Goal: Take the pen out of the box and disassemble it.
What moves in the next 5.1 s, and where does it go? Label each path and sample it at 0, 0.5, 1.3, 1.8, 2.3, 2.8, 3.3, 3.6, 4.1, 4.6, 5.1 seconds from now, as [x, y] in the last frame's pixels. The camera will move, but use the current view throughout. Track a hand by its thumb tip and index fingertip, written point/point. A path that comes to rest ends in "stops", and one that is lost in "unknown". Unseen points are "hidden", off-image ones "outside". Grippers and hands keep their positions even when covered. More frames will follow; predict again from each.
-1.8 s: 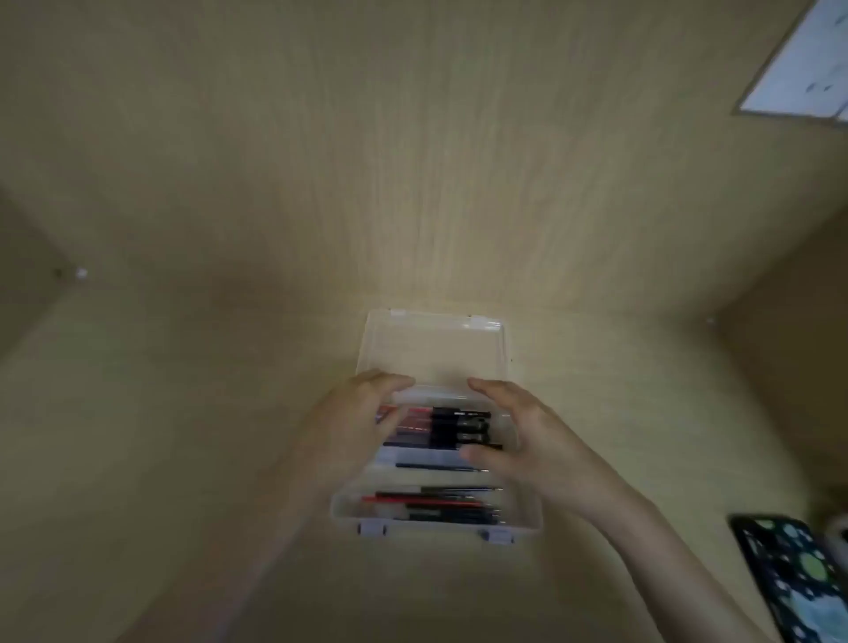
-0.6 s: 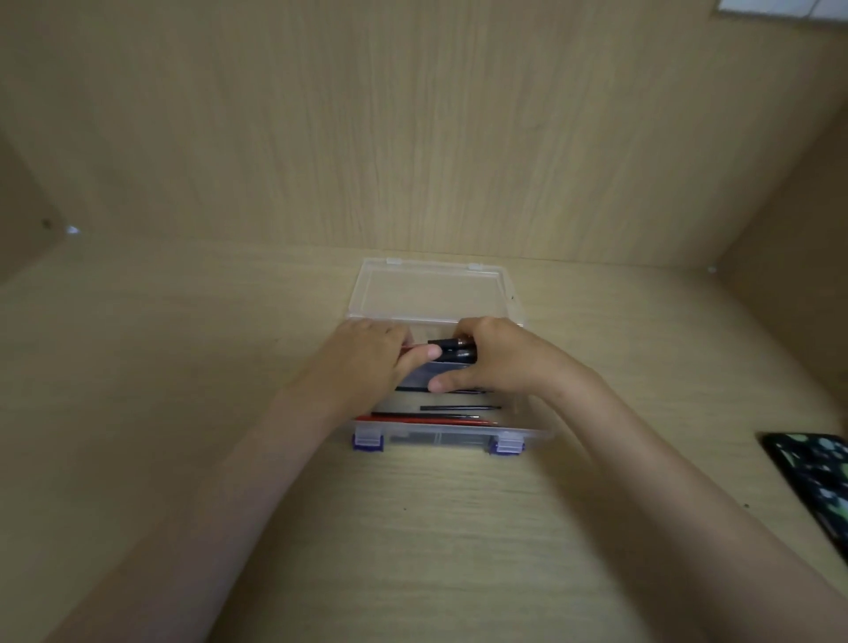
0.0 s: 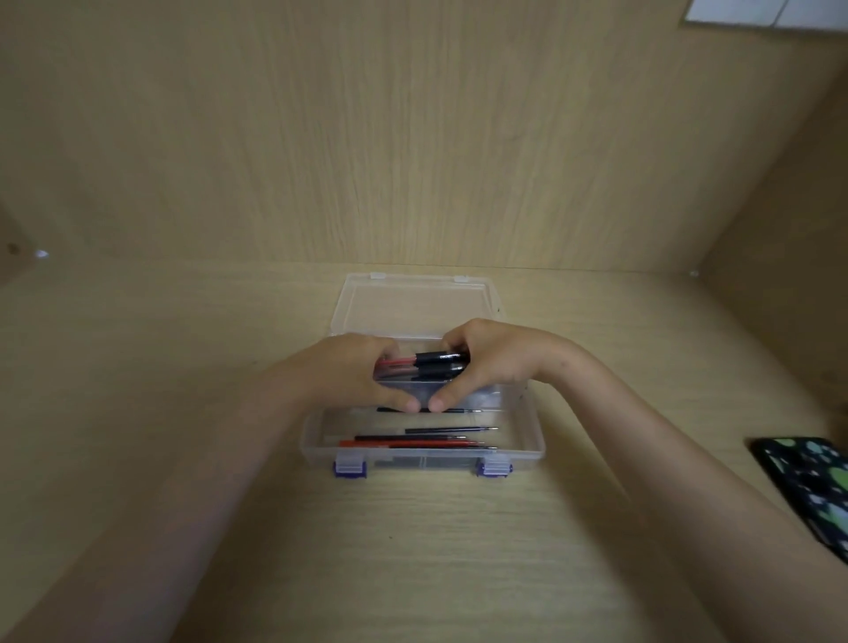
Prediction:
bunch of gel pens: [419, 366] [422, 347] [428, 537] [429, 586] [436, 577] [432, 565] [449, 584] stops
black gel pen: hidden hidden hidden hidden [426, 639] [426, 642] [408, 600] [411, 552] [414, 543] [415, 552] [394, 525]
clear pen cap with black clip: hidden hidden hidden hidden outside outside [519, 605] [508, 556] [504, 547] [513, 557] [518, 510]
left hand: [426, 407]/[406, 381] [424, 380]/[408, 360] [415, 561]/[416, 496] [445, 634]/[415, 495] [441, 579]/[424, 490] [441, 629]/[447, 518] [503, 618]/[495, 576] [496, 558]/[489, 529] [495, 548]/[491, 515] [499, 549]/[488, 521] [464, 529]/[443, 505]
right hand: [426, 408]/[441, 382] [435, 386]/[440, 362] [433, 595]/[445, 485] outside/[464, 492] [454, 592]/[456, 483] outside/[514, 629] [514, 622]/[506, 578] [505, 568]/[496, 545] [499, 545]/[494, 534] [520, 557]/[502, 545] [530, 513]/[536, 522]

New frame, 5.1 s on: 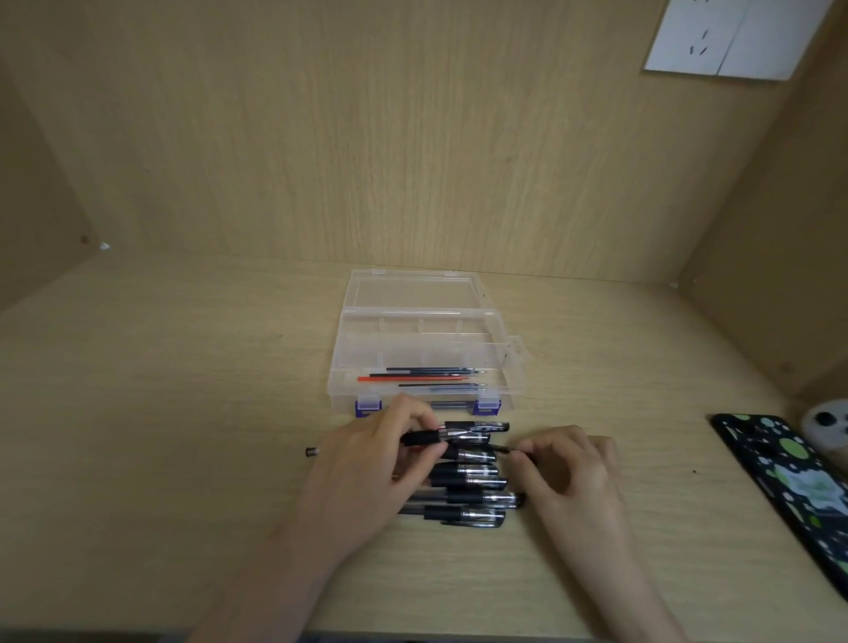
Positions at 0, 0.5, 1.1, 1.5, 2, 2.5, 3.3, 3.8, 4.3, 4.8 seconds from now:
silver pen tip cone: [458, 434] [463, 435] [472, 429] [468, 428] [468, 432] [470, 431] [486, 430] [527, 431] [537, 443] [537, 443]
left hand: [451, 446]/[435, 425] [455, 441]/[446, 426] [457, 441]/[446, 422] [453, 440]/[442, 427] [455, 441]/[443, 427] [453, 439]/[444, 425] [450, 439]/[449, 424] [444, 428]/[443, 415] [449, 430]/[449, 417] [456, 440]/[459, 421]
right hand: [511, 458]/[514, 460] [460, 432]/[457, 428] [461, 438]/[459, 423] [458, 442]/[460, 427] [457, 439]/[464, 425] [456, 447]/[462, 413] [469, 440]/[471, 425] [520, 435]/[526, 433] [523, 423]/[515, 416] [480, 444]/[476, 436]

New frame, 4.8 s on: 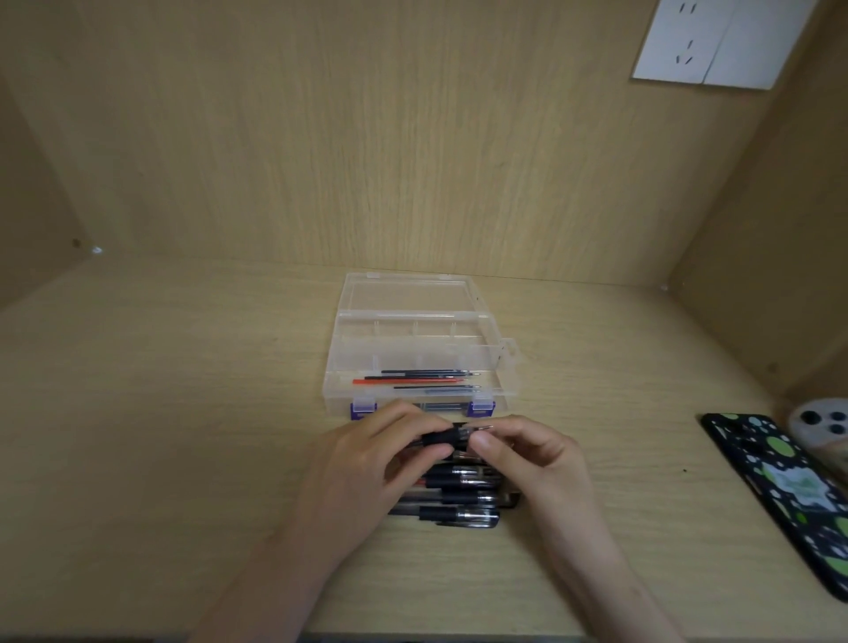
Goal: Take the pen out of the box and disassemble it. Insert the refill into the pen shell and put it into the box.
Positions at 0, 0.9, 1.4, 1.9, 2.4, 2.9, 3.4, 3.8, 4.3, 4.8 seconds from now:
black gel pen: [400, 441] [397, 440] [396, 438] [397, 437] [394, 435] [381, 431] [385, 432] stops
silver pen tip cone: [530, 441] [530, 441] [530, 441] [530, 441] [530, 441] [530, 441] [530, 441] [530, 441] [525, 440] [525, 398]
partly used black refill: [474, 431] [560, 448] [549, 463] stops
full black refill: hidden [423, 388] [423, 388] [423, 388] [435, 376] [506, 372] [503, 378] [491, 388] [459, 416] [460, 418]
left hand: [450, 440]/[453, 422] [445, 440]/[449, 424] [442, 438]/[447, 422] [442, 438]/[446, 423] [440, 435]/[443, 417] [426, 429]/[427, 404] [431, 430]/[430, 405] [432, 430]/[434, 406] [436, 433]/[437, 413] [437, 432]/[438, 413]
right hand: [474, 444]/[470, 436] [554, 390]/[559, 411] [443, 369]/[450, 383] [432, 383]/[459, 399] [468, 370]/[468, 361] [571, 337]/[558, 343] [570, 344]/[552, 347] [530, 369]/[519, 364] [522, 448]/[516, 430] [527, 403]/[526, 400]

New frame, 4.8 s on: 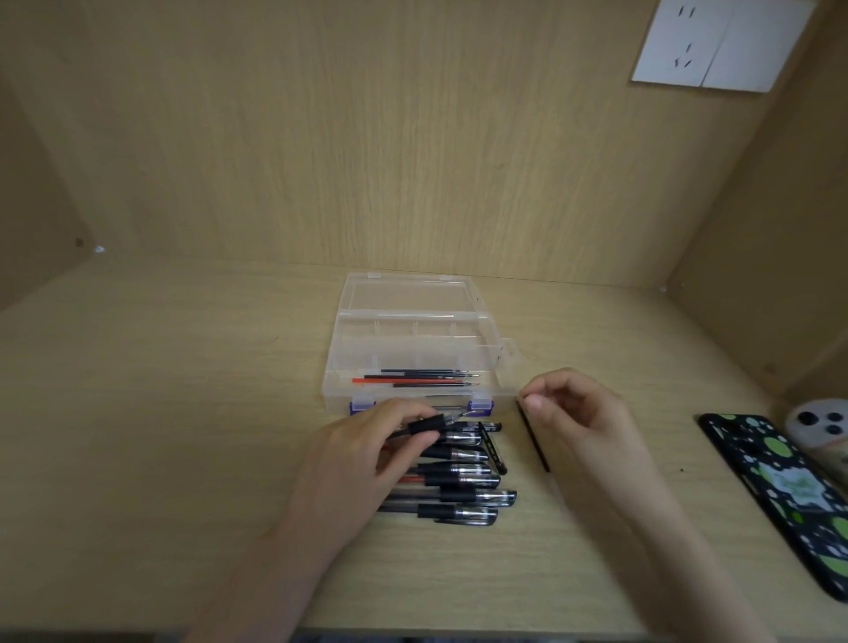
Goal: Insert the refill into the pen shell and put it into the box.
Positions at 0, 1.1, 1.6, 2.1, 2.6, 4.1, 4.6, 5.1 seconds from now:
black gel pen: [390, 432] [393, 436] [394, 439] [393, 439] [396, 438] [398, 438] [410, 439] [458, 320]
clear pen cap with black clip: [492, 451] [492, 451] [492, 451] [492, 451] hidden [490, 422] [478, 432] [518, 314]
silver pen tip cone: [522, 396] [459, 426] [465, 428] [460, 429] [459, 430] [464, 427] hidden hidden
right hand: [525, 402]/[524, 399] [458, 424]/[459, 427] [466, 400]/[467, 443] [458, 412]/[461, 425] [455, 427]/[462, 436] [479, 432]/[473, 417] [463, 443]/[456, 425] [502, 317]/[498, 306]

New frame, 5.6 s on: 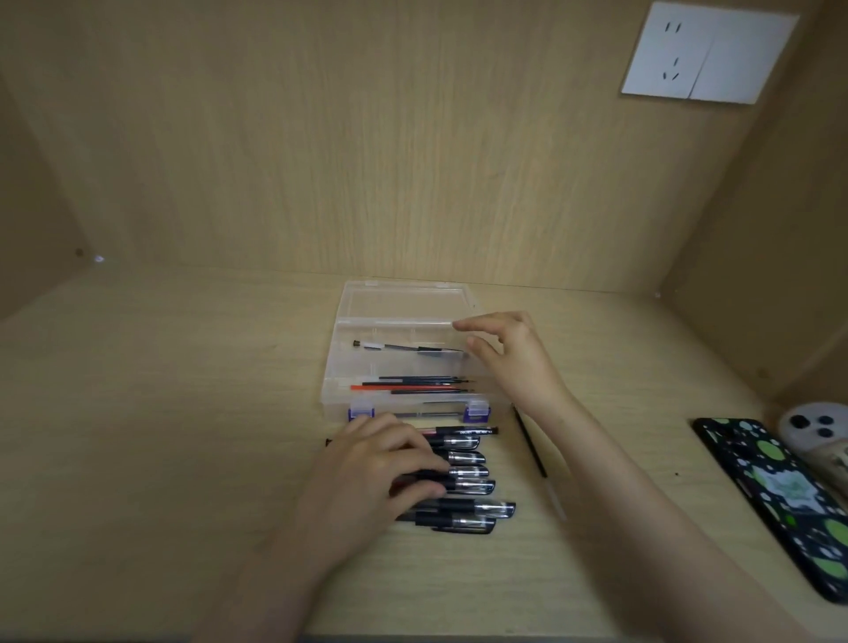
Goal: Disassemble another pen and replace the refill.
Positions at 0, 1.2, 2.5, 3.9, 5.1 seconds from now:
red gel pen with black grip: [416, 476] [382, 450] [390, 451] [389, 447] [386, 442]
clear pen cap with black clip: hidden [458, 448] [460, 474] stops
left hand: [452, 484]/[455, 467] [450, 453]/[442, 442] [442, 450]/[441, 437] [439, 448]/[435, 434] [437, 440]/[434, 430]
right hand: [468, 335]/[454, 322] [447, 452]/[447, 449] [447, 454]/[447, 443] [453, 456]/[457, 432] [538, 422]/[535, 419]

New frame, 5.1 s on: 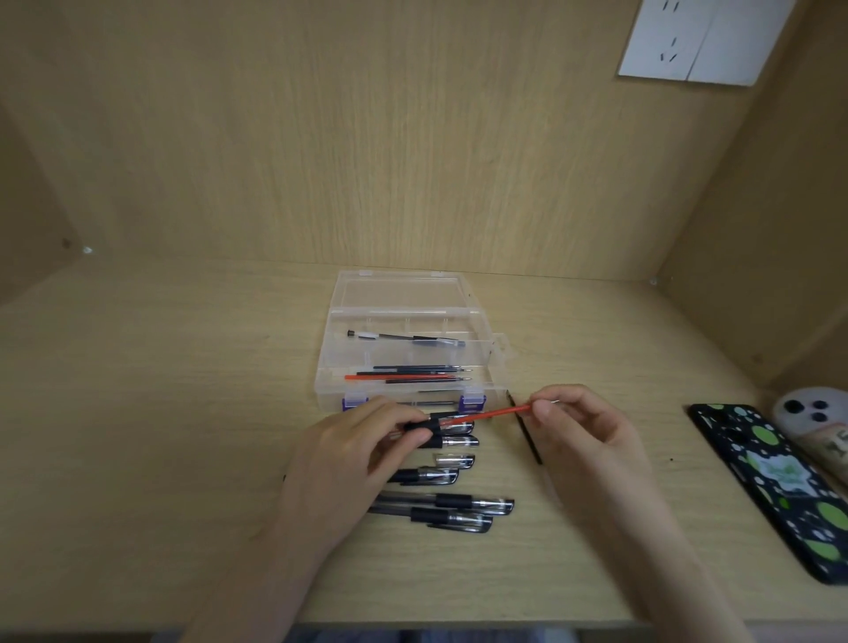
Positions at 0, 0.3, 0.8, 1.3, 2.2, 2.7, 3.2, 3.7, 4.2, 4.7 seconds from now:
red gel pen with black grip: [379, 431] [356, 418] [369, 441] [369, 435] [382, 429] stops
red refill: [493, 414] [538, 399] [469, 406] [465, 395] [564, 435] [537, 459] stops
left hand: [431, 428]/[428, 418] [405, 407]/[405, 391] [431, 439]/[436, 417] [431, 435]/[430, 414] [421, 426]/[432, 412] [426, 433]/[437, 422] stops
right hand: [533, 409]/[530, 406] [591, 371]/[589, 369] [532, 378]/[529, 371] [469, 475]/[487, 464] [536, 382]/[538, 391] [477, 359]/[467, 357] [426, 393]/[445, 388] [428, 399]/[439, 390] [454, 370]/[444, 373] [449, 407]/[448, 392]

